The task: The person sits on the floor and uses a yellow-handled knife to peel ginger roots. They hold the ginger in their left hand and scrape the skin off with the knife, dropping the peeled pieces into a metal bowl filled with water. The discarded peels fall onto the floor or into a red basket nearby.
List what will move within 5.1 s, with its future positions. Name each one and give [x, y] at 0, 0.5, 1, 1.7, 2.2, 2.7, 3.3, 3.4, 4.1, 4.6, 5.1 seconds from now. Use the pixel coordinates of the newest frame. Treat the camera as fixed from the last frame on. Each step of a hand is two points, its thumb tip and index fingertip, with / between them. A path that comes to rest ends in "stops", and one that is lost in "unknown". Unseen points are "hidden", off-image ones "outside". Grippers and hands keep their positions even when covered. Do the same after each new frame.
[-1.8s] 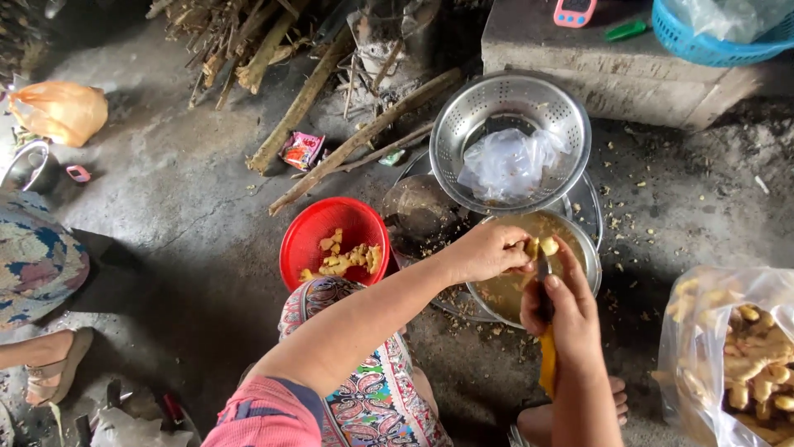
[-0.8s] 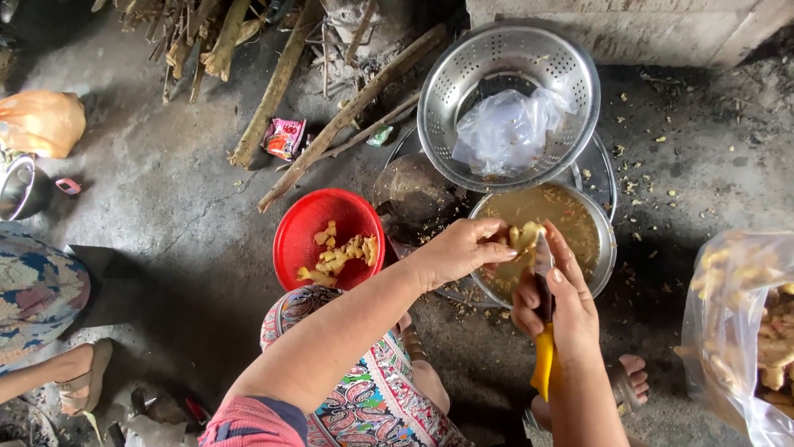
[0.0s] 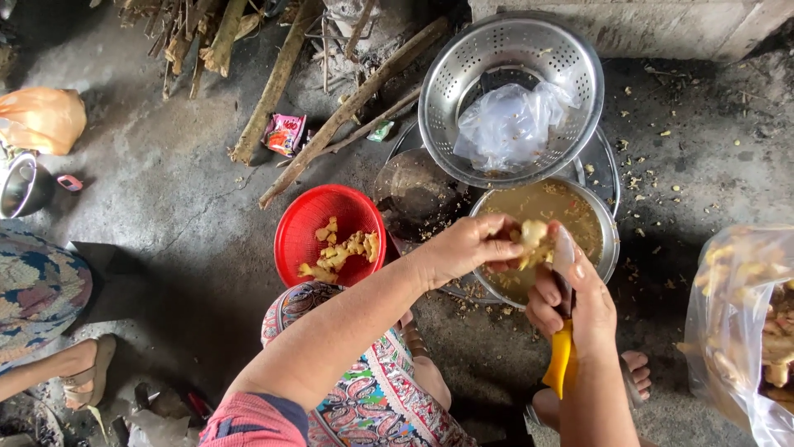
yellow-handled knife: [563, 317] [555, 319] [550, 326] [526, 328] [533, 322] [533, 325] [546, 330] [547, 331] [544, 339] [539, 299] [534, 296]
knobby ginger root: [532, 240] [524, 234] [521, 231] [510, 237] [510, 239] [510, 234] [511, 235] [510, 235] [504, 243] [495, 237] [513, 234]
left hand: [524, 251]/[530, 239] [524, 246]/[525, 231] [517, 245]/[518, 227] [508, 251]/[513, 236] [509, 252]/[508, 240] [509, 251]/[507, 235] [512, 256]/[513, 237] [512, 258]/[511, 236] [507, 246]/[511, 240] [494, 245]/[505, 227] [498, 240]/[512, 219]
right hand: [573, 265]/[555, 221] [561, 271]/[536, 228] [556, 274]/[532, 227] [524, 279]/[539, 228] [520, 278]/[529, 237] [524, 282]/[531, 234] [541, 283]/[532, 240] [541, 282]/[533, 237] [544, 281]/[526, 236] [528, 253]/[516, 241] [516, 246]/[510, 263]

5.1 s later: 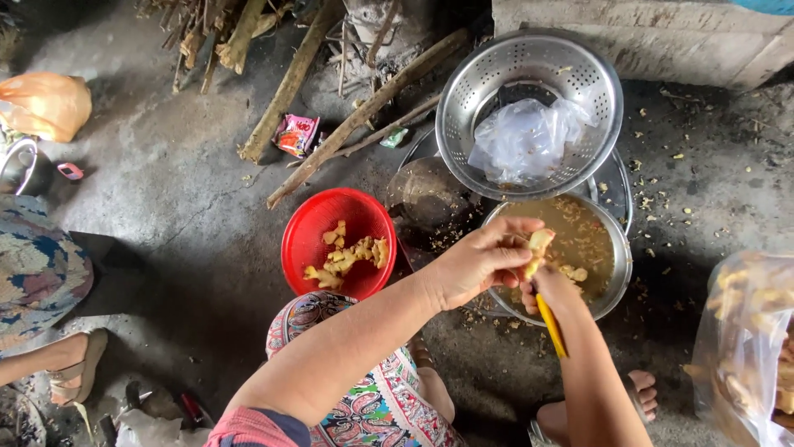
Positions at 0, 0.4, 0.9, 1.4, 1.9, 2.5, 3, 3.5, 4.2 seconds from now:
yellow-handled knife: [545, 310] [562, 340] [536, 340] [531, 347] [542, 345] [557, 349] [569, 352] [571, 351] [563, 348]
knobby ginger root: [537, 248] [511, 247] [523, 255] [522, 262] [531, 268] [532, 252] [531, 256] stops
left hand: [522, 254]/[536, 233] [509, 237]/[530, 241] [527, 238]/[525, 245] [527, 241]/[524, 258] [521, 226]/[534, 274] [526, 270]/[519, 273] [529, 274]/[534, 272] [529, 276]/[525, 277] [524, 275]/[530, 264]
right hand: [529, 259]/[521, 275] [563, 292]/[566, 238] [532, 298]/[547, 241] [525, 296]/[536, 246] [537, 292]/[539, 248] [550, 299]/[548, 246] [567, 304]/[545, 253] [571, 295]/[540, 255] [557, 302]/[541, 257]

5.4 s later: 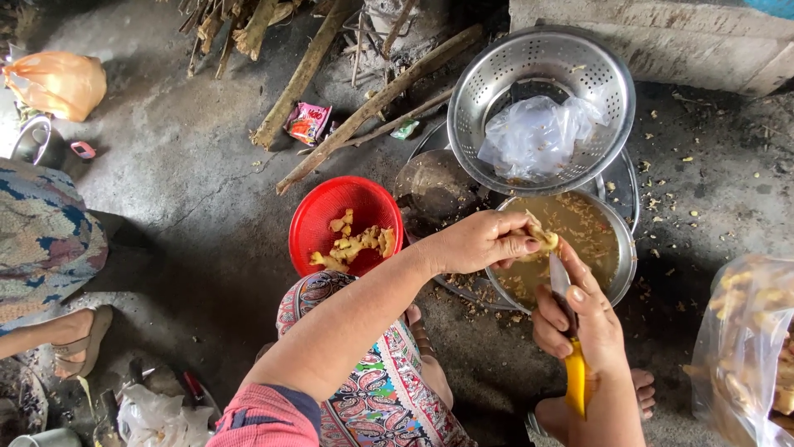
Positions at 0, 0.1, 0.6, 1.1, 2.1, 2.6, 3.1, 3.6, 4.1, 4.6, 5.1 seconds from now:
yellow-handled knife: [571, 334] [574, 336] [570, 332] [576, 332] [539, 338] [536, 336] [535, 334] [563, 335] [550, 335] [593, 295] [608, 303]
knobby ginger root: [541, 235] [541, 236] [541, 239] [550, 245] [527, 247] [526, 248] [523, 249] [524, 257] [526, 246] [539, 246] hidden
left hand: [534, 246]/[539, 248] [535, 248]/[543, 249] [541, 241]/[538, 236] [539, 232]/[550, 242] [529, 233]/[544, 243] [528, 235]/[536, 252] [526, 236]/[532, 254] [535, 236]/[547, 250] [539, 222]/[549, 220] [521, 250]/[520, 251] [539, 285]/[536, 292]
right hand: [572, 290]/[553, 239] [578, 292]/[557, 244] [570, 287]/[568, 231] [581, 290]/[558, 243] [532, 295]/[551, 235] [526, 295]/[546, 234] [527, 296]/[542, 236] [564, 293]/[552, 248] [551, 292]/[546, 247] [579, 250]/[587, 253] [597, 247]/[608, 249]

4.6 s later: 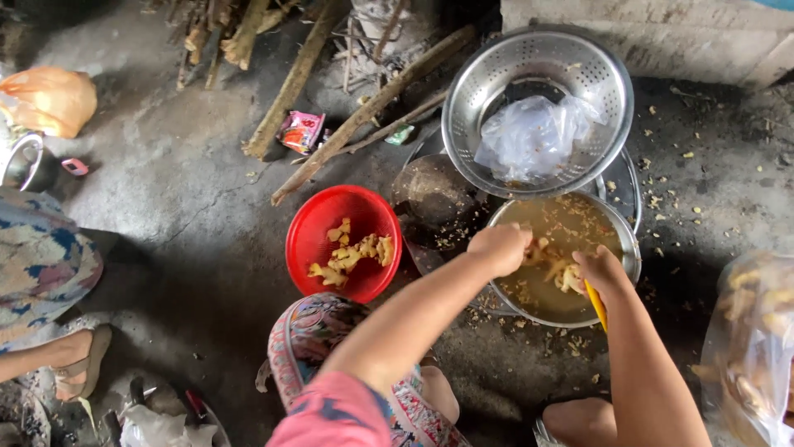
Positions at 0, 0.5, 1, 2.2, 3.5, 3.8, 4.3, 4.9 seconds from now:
yellow-handled knife: [593, 298] [608, 307] [592, 368] [584, 355] [570, 358] [602, 353] [562, 358] [575, 366]
left hand: [518, 256]/[517, 256] [538, 290]/[535, 297] [563, 283]/[572, 267] [535, 279]/[555, 252] [540, 280]/[548, 257] [542, 290]/[553, 261] [533, 282]/[553, 250] [537, 288]/[552, 257]
right hand: [577, 253]/[586, 255] [595, 251]/[606, 252] [592, 318]/[599, 260] [590, 303]/[579, 261] [569, 308]/[577, 254] [607, 302]/[586, 259] [559, 310]/[566, 257] [575, 311]/[569, 255]

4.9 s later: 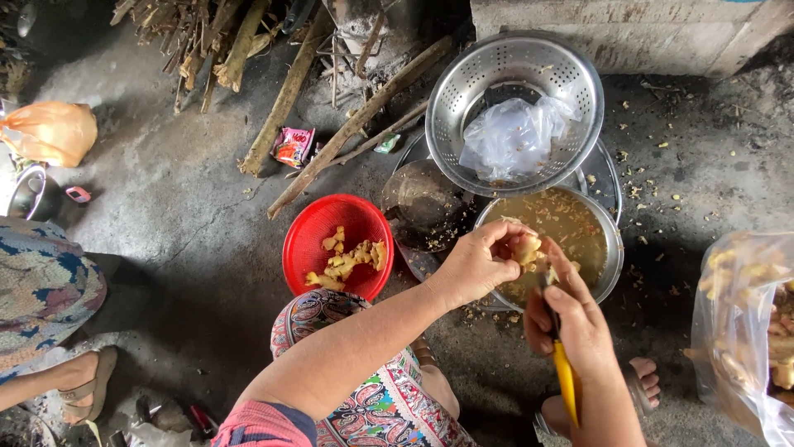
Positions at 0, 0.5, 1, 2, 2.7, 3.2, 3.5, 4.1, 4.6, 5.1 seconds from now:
yellow-handled knife: [556, 340] [575, 331] [569, 284] [541, 302] [531, 304] [558, 299] [533, 303] [534, 303] [540, 319] [533, 305]
slender ginger root: [526, 248] [522, 238] [524, 232] [509, 225] [514, 225] [516, 228] [517, 224] [523, 227] [512, 231] [504, 217]
left hand: [518, 271]/[530, 241] [512, 259]/[511, 230] [510, 242]/[524, 221] [501, 222]/[501, 219] [506, 232]/[500, 225] [508, 239]/[502, 226] [508, 237]/[515, 212] [512, 234]/[519, 217] [499, 218]/[507, 216] [510, 225]/[506, 217]
right hand: [552, 288]/[544, 236] [573, 274]/[549, 243] [556, 246]/[579, 248] [537, 240]/[510, 214] [529, 250]/[528, 207] [555, 246]/[536, 215] [529, 255]/[535, 208] [529, 257]/[538, 209] [531, 264]/[530, 219] [527, 262]/[525, 229]

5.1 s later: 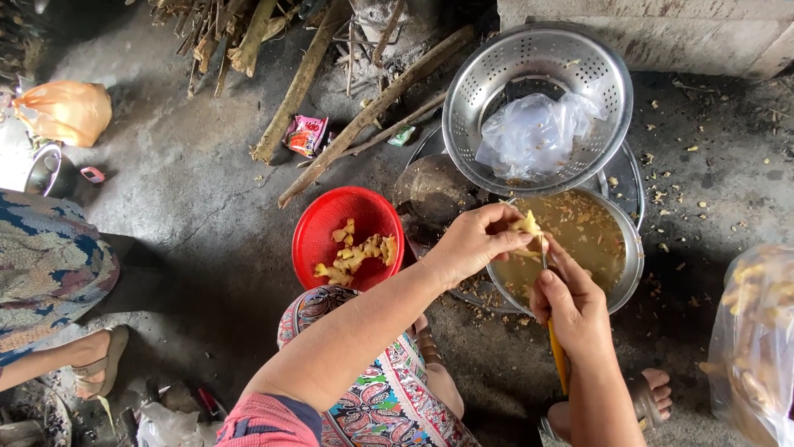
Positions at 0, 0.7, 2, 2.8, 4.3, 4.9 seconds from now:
yellow-handled knife: [551, 320] [558, 320] [550, 323] [560, 320] [606, 325] [589, 346]
slender ginger root: [525, 226] [523, 229] [532, 242] [530, 242] [568, 280] hidden
left hand: [530, 235]/[526, 226] [526, 232]/[526, 218] [523, 259]/[520, 236] [525, 257]/[517, 243] [576, 271]/[544, 277] [545, 272]/[536, 266]
right hand: [546, 275]/[546, 240] [557, 267]/[538, 247] [559, 271]/[562, 227] [569, 269]/[568, 229] [585, 273]/[589, 276] [579, 284]/[589, 276]

